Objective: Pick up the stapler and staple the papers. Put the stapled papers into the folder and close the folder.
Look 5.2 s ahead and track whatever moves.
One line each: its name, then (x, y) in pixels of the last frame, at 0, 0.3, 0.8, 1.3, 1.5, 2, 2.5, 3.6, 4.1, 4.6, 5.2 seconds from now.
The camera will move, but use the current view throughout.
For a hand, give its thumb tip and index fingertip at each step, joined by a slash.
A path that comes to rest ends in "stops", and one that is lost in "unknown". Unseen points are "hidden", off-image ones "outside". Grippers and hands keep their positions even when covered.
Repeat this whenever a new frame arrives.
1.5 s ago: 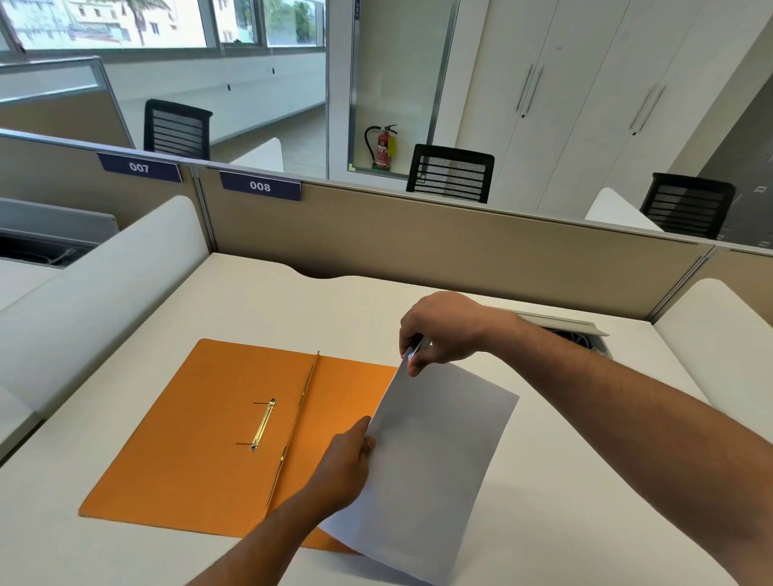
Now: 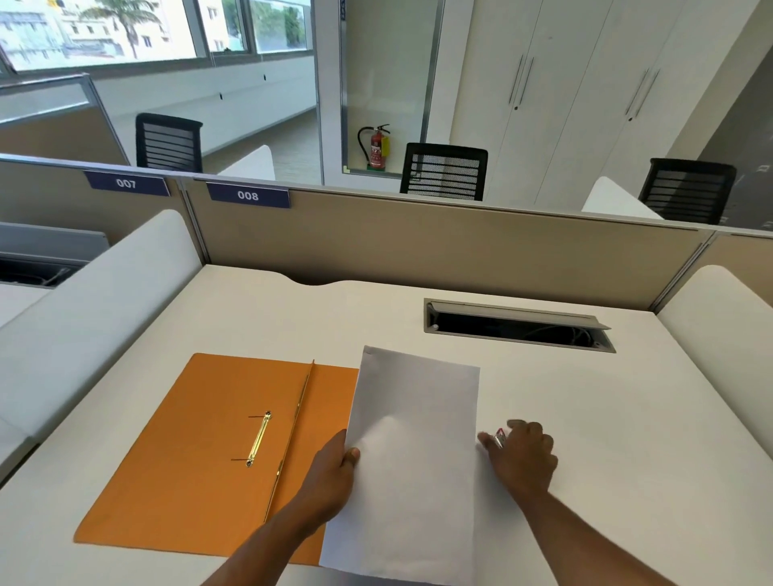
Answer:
white paper sheets: (411, 465) (402, 455) (381, 433) (371, 453) (387, 460) (421, 501) (420, 508) (416, 522) (409, 502) stops
small silver and red stapler: (504, 439) (505, 445) (508, 454) stops
orange file folder: (272, 453) (272, 453) (272, 453) (272, 453) (272, 453) (272, 453) (272, 453) (272, 453) (272, 453) (272, 453) (332, 538)
left hand: (352, 446)/(367, 432) (347, 439)/(361, 426) (302, 435)/(303, 432) (296, 489)/(294, 490) (321, 498)/(325, 490) (356, 539)/(355, 523) (353, 542)/(350, 521) (359, 557)/(350, 532) (357, 528)/(345, 513) (236, 489)/(203, 481) (189, 435)/(174, 470)
right hand: (486, 434)/(507, 433) (462, 395)/(439, 411) (419, 445)/(411, 430) (406, 453)/(405, 437) (424, 464)/(422, 448) (459, 506)/(457, 488) (464, 500)/(481, 483) (459, 515)/(477, 493) (457, 498)/(471, 489) (476, 509)/(483, 504) (479, 506)/(483, 506)

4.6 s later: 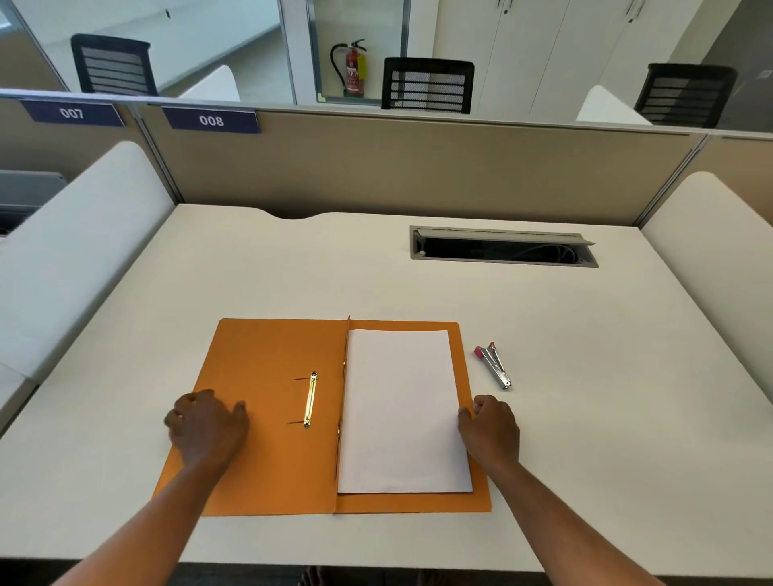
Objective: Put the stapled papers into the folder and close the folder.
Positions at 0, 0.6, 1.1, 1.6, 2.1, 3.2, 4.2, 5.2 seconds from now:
orange file folder: (333, 413) (328, 410) (328, 405) (411, 403) (422, 415) (367, 310) (352, 243) (353, 237)
left hand: (240, 408)/(207, 404) (186, 364)/(177, 396) (256, 337)/(277, 348) (368, 396)/(352, 385) (364, 409)/(343, 390) (326, 311)/(302, 286) (337, 264)/(310, 244) (348, 283)/(334, 255)
right hand: (463, 410)/(470, 406) (467, 407)/(470, 407) (478, 396)/(471, 417) (509, 369)/(472, 405) (454, 404)/(477, 406) (408, 319)/(431, 285) (381, 261)/(401, 243) (366, 275)/(382, 256)

